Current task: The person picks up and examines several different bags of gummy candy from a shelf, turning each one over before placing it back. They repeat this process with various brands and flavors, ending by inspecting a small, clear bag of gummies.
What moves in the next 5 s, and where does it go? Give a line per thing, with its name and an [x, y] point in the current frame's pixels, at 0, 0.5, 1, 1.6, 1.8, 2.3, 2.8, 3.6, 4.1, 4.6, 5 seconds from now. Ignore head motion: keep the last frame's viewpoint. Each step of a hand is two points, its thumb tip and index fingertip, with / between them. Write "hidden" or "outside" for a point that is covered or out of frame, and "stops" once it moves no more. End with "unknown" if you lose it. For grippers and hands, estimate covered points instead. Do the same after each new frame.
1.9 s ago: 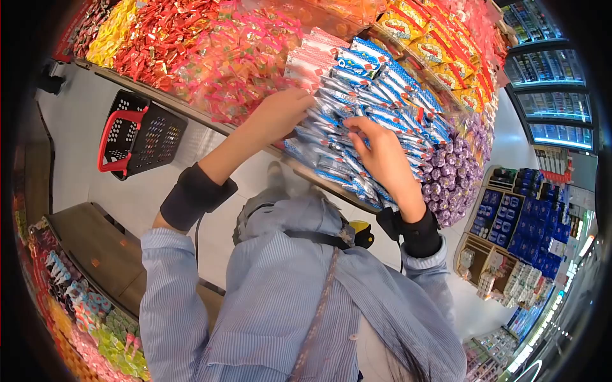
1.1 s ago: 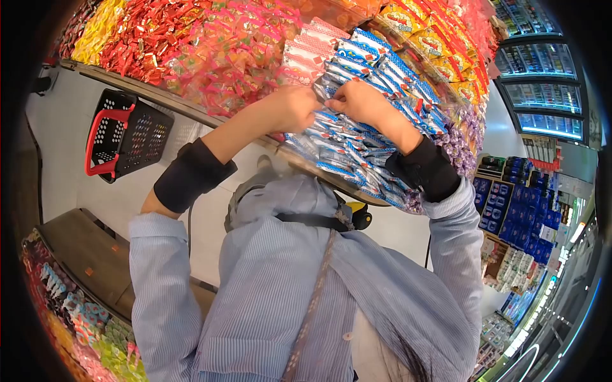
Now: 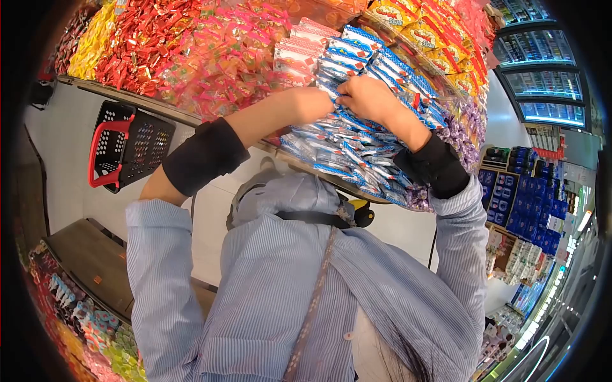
yellow candy bag with red edges: [416, 100] [416, 100] [413, 95] [389, 102] [367, 136] [362, 122] [362, 131] [354, 121] stops
left hand: [319, 115]/[321, 114] [321, 120]/[321, 116] [323, 116]/[330, 112] [352, 80]/[356, 73] [379, 111]/[382, 109] [373, 114]/[374, 104] [365, 107]/[363, 120] [355, 96]/[357, 108] [355, 98]/[357, 112] [355, 97]/[357, 112] [357, 107]/[355, 109]
right hand: [340, 98]/[345, 97] [341, 106]/[339, 104] [424, 99]/[424, 95] [452, 103]/[451, 95] [440, 131]/[436, 122] [396, 119]/[396, 98] [390, 119]/[383, 101] [378, 126]/[366, 117] stops

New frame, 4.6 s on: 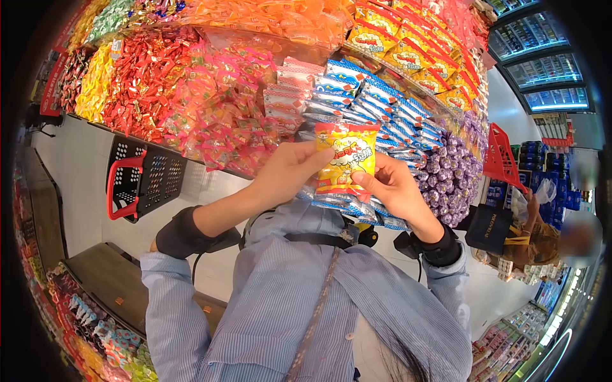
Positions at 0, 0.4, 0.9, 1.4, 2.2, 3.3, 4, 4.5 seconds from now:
yellow candy bag with red edges: [346, 159] [349, 158] [348, 166] [347, 177] [405, 216] [521, 151] [463, 25] [441, 39]
left hand: [332, 150]/[339, 159] [335, 157]/[338, 155] [334, 170]/[336, 163] [335, 180]/[339, 172] [394, 217]/[393, 208] [480, 116]/[477, 104] [431, 43]/[430, 35] [431, 44]/[431, 41]
right hand: [355, 174]/[344, 165] [357, 173]/[348, 165] [355, 181]/[346, 172] [354, 192]/[345, 180] [419, 213]/[417, 199] [525, 153]/[527, 141] [468, 29]/[469, 25] [442, 44]/[441, 37]

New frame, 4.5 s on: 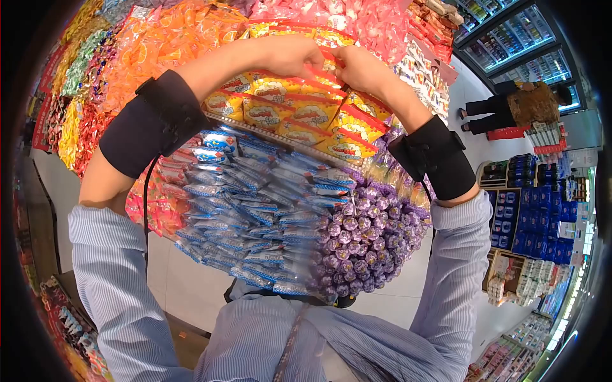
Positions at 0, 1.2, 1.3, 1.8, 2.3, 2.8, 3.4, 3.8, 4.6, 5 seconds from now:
yellow candy bag with red edges: [334, 63] [367, 57] [368, 57] [368, 55] [361, 51] [361, 52] [365, 55] stops
left hand: [307, 78]/[312, 72] [335, 52]/[336, 46] [332, 21]/[333, 15] [330, 38]/[334, 38] [333, 35]/[335, 32] [339, 34]/[339, 32] [336, 17]/[338, 15] [284, 32]/[289, 25] [274, 19]/[279, 13] [268, 31]/[276, 13]
right hand: [333, 71]/[335, 60] [390, 69]/[389, 69] [387, 72]/[386, 74] [380, 53]/[382, 50] [376, 54]/[374, 53] [379, 53]/[378, 52] [380, 51]/[381, 50] [370, 49]/[372, 47] [375, 50]/[375, 49] [377, 52]/[378, 51]

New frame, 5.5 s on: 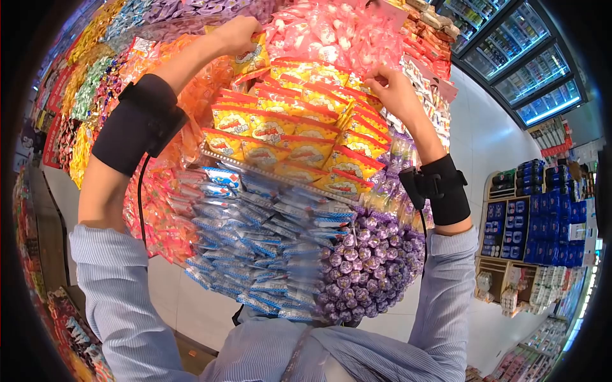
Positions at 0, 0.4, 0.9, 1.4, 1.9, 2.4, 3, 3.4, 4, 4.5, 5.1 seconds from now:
yellow candy bag with red edges: [251, 57] [252, 69] [258, 80] [260, 85] hidden hidden [255, 63] [251, 77] [253, 68] [248, 76] [248, 76]
left hand: [252, 48]/[257, 38] [253, 59]/[253, 48] [251, 75]/[266, 73] [254, 93]/[269, 89] [258, 102]/[271, 100] [252, 107]/[262, 104] [248, 101]/[253, 99] [239, 94]/[240, 90] [248, 82]/[246, 79] [263, 145]/[261, 104] [292, 125]/[290, 85]
right hand: [367, 82]/[369, 80] [371, 81]/[372, 81] [359, 75]/[362, 71] [254, 66]/[259, 63] [234, 86]/[247, 80] [253, 90]/[259, 84] [258, 50]/[262, 45] [246, 72]/[243, 65] [260, 49]/[262, 39] [393, 186]/[391, 168] [401, 310]/[402, 301]

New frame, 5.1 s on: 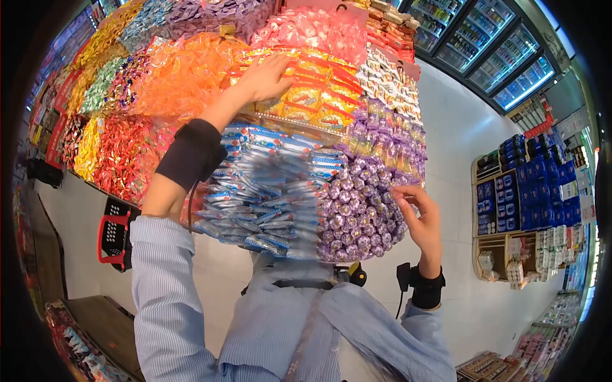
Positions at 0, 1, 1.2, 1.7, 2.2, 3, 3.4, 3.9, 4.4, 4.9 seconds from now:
left hand: [291, 78]/[288, 55] [312, 77]/[318, 66] [312, 80]/[318, 72] [321, 65]/[318, 57] [340, 116]/[346, 90] [214, 169]/[195, 146] [182, 208]/[156, 197] [146, 252]/[128, 242] [130, 283]/[115, 274] [121, 253]/[109, 243]
right hand: [400, 199]/[397, 190] [398, 201]/[395, 192] [399, 194]/[395, 185] [397, 188]/[393, 179] [390, 196]/[386, 186] [385, 228]/[381, 217] [336, 238]/[328, 229] [267, 248]/[261, 241] [203, 266]/[200, 260] [181, 232]/[179, 229]

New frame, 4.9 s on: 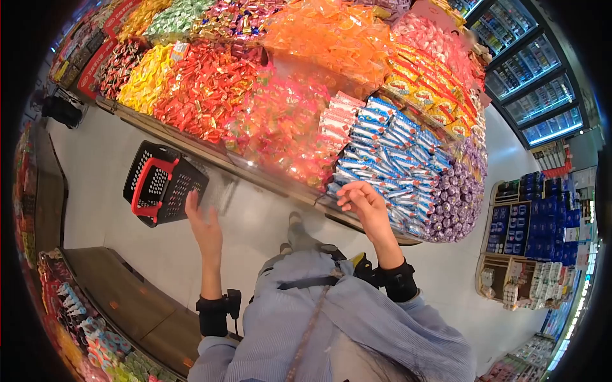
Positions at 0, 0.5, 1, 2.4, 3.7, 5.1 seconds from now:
left hand: [210, 207]/[192, 192] [265, 136]/[263, 118] [310, 119]/[312, 105] [326, 88]/[332, 111] [332, 96]/[340, 123] [337, 90]/[345, 114]
right hand: [352, 193]/[344, 189] [365, 171]/[363, 166] [352, 128]/[354, 118] [347, 123]/[349, 116] [355, 111]/[354, 111] [359, 103]/[359, 103]

